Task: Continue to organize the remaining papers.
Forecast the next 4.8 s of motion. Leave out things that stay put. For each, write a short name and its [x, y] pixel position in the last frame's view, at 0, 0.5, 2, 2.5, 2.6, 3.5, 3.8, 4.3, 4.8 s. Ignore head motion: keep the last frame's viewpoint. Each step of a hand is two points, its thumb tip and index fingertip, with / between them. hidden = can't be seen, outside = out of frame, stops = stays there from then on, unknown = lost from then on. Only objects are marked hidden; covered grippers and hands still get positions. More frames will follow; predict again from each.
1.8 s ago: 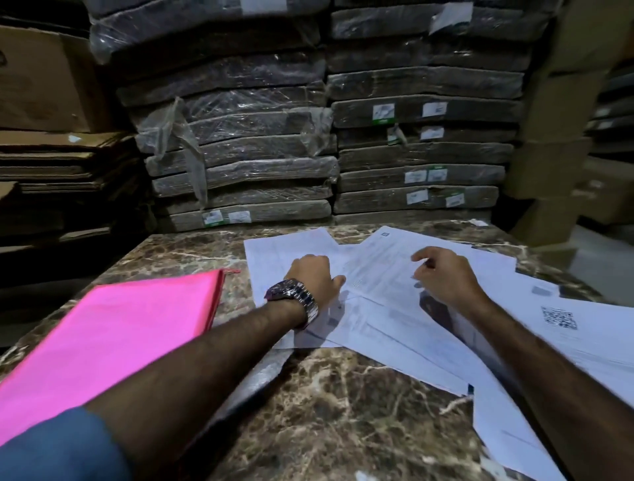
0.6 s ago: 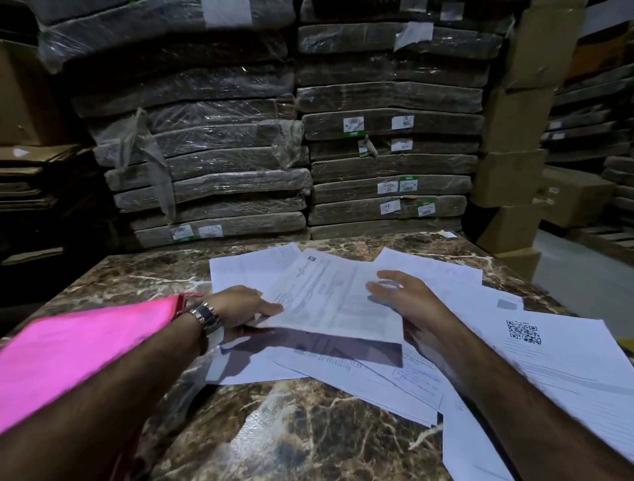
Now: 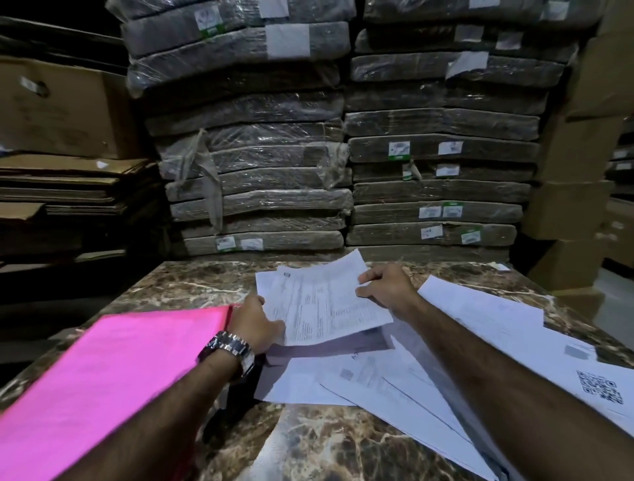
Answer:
stack of white printed papers: [322, 303] [309, 306] [334, 358] [394, 362] [421, 370] outside outside outside outside
left hand: [283, 321]/[266, 302] [284, 329]/[263, 332] [301, 341]/[303, 315] [359, 337]/[365, 307] [386, 343]/[389, 312] [577, 445]/[549, 386] [576, 447]/[542, 385] [575, 444]/[540, 385] [564, 376]/[511, 328]
right hand: [356, 295]/[360, 286] [343, 292]/[355, 292] [367, 362]/[361, 333] [446, 356]/[439, 338] [475, 364]/[468, 345] outside outside outside outside

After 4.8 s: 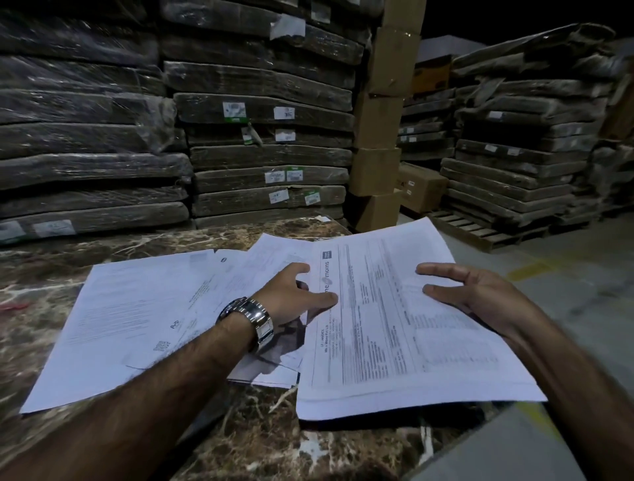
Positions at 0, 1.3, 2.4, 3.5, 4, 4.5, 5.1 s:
stack of white printed papers: [391, 322] [301, 312] [292, 312] [200, 336] [199, 339] [195, 336] [272, 285]
left hand: [339, 291]/[313, 264] [255, 291]/[246, 285] [268, 286]/[252, 286] [159, 318]/[137, 318] [153, 305]/[149, 308] [156, 317]/[149, 300] [240, 266]/[233, 257]
right hand: [423, 293]/[413, 274] [337, 307]/[347, 295] [333, 302]/[341, 295] [248, 310]/[252, 276] [236, 310]/[232, 277] [229, 313]/[224, 295] [307, 283]/[322, 276]

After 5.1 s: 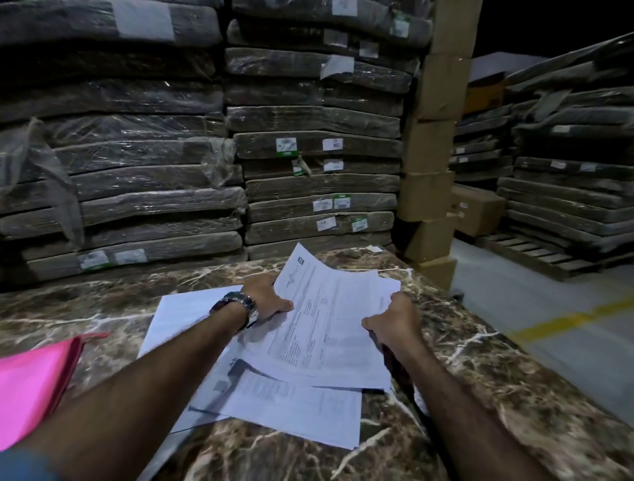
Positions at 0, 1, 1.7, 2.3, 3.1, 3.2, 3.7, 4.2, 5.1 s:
stack of white printed papers: [327, 322] [332, 321] [311, 309] [272, 262] [265, 266] [271, 269] [291, 356] [303, 355] [304, 348]
left hand: [296, 302]/[288, 292] [306, 299]/[283, 300] [272, 299]/[265, 250] [216, 284]/[226, 273] [218, 281]/[223, 264] [228, 274]/[232, 255] [260, 335]/[237, 300] [270, 334]/[253, 320] [275, 327]/[254, 328]
right hand: [364, 322]/[380, 315] [363, 311]/[375, 295] [345, 306]/[341, 289] [313, 286]/[310, 266] [302, 269]/[298, 252] [306, 261]/[304, 244] [330, 348]/[346, 330] [337, 350]/[345, 344] [332, 335]/[332, 319]

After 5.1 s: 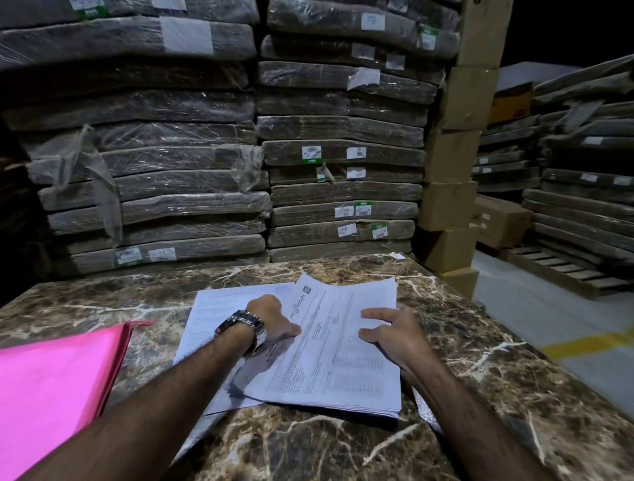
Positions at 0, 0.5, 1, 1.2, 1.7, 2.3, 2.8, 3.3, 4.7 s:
stack of white printed papers: [332, 345] [322, 329] [246, 342] [245, 344] [245, 346] [245, 345] [249, 343] [250, 343] [268, 348]
left hand: [304, 325]/[284, 324] [280, 306]/[273, 295] [210, 330]/[200, 321] [205, 331]/[190, 335] [204, 334]/[191, 336] [206, 334]/[188, 332] [212, 335]/[200, 336] [216, 324]/[188, 303] [240, 341]/[240, 327]
right hand: [359, 335]/[359, 319] [351, 310]/[349, 290] [288, 324]/[296, 307] [291, 327]/[300, 317] [274, 318]/[290, 316] [265, 321]/[280, 315] [266, 311]/[280, 312] [276, 306]/[285, 306] [296, 335]/[293, 325]

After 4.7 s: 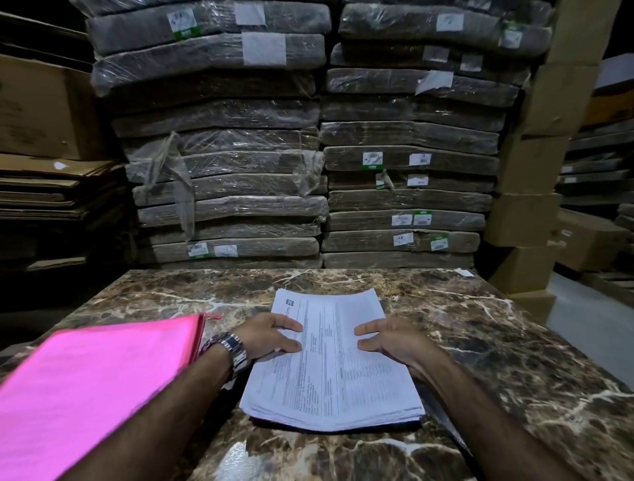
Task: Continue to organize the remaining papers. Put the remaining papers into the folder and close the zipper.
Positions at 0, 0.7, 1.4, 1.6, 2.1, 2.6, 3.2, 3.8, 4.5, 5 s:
pink zipper folder: [94, 389] [94, 389] [94, 389] [78, 416] [83, 413] [179, 366] [199, 357] [201, 358] [189, 356] [187, 354]
stack of white printed papers: [330, 357] [312, 342] [289, 359] [294, 357] [296, 356] [328, 342] [334, 358] [325, 346] [315, 352] [307, 351]
left hand: [303, 347]/[302, 333] [279, 331]/[286, 309] [183, 350]/[206, 321] [191, 341]/[198, 333] [164, 351]/[169, 344] [244, 310]/[242, 309] [256, 307]/[267, 299] [261, 315]/[275, 306] [231, 395]/[235, 396] [238, 388]/[217, 381]
right hand: [359, 348]/[355, 337] [343, 338]/[338, 322] [323, 358]/[317, 331] [325, 357]/[320, 331] [329, 354]/[323, 327] [363, 344]/[353, 318] [365, 349]/[354, 327] [361, 350]/[353, 330] [353, 352]/[344, 334] [343, 357]/[337, 335]

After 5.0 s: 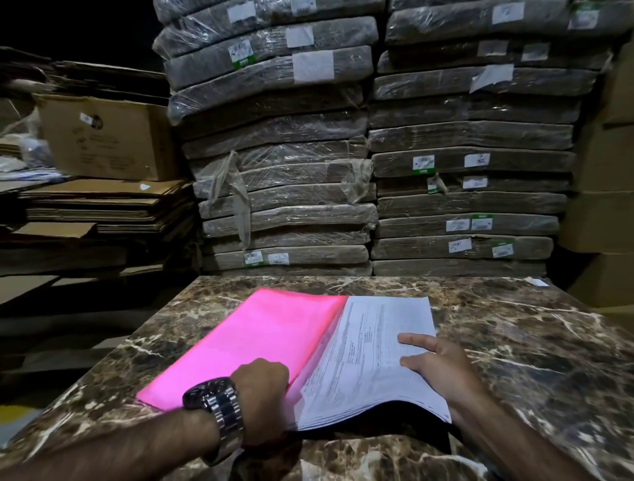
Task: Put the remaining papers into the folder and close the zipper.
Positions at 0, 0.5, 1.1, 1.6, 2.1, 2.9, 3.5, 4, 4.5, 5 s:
pink zipper folder: [256, 352] [255, 356] [266, 356] [283, 358] [297, 370] [314, 388] [311, 378] [310, 387] [312, 384] [305, 385]
stack of white printed papers: [365, 357] [360, 365] [343, 383] [345, 372] [372, 407] hidden hidden hidden hidden hidden
left hand: [301, 388]/[280, 380] [312, 377]/[300, 360] [327, 349]/[313, 357] [334, 335]/[322, 351] [359, 353]/[344, 364] [363, 325]/[363, 313] [367, 322]/[368, 304] [365, 321]/[370, 305] [384, 357]/[383, 338] [383, 363]/[381, 340]
right hand: [402, 366]/[395, 343] [372, 364]/[368, 343] [330, 358]/[327, 345] [341, 361]/[345, 335] [371, 373]/[360, 365] [395, 315]/[381, 299] [384, 308]/[380, 312] [386, 351]/[387, 357] [392, 379]/[394, 380] [408, 408]/[400, 419]

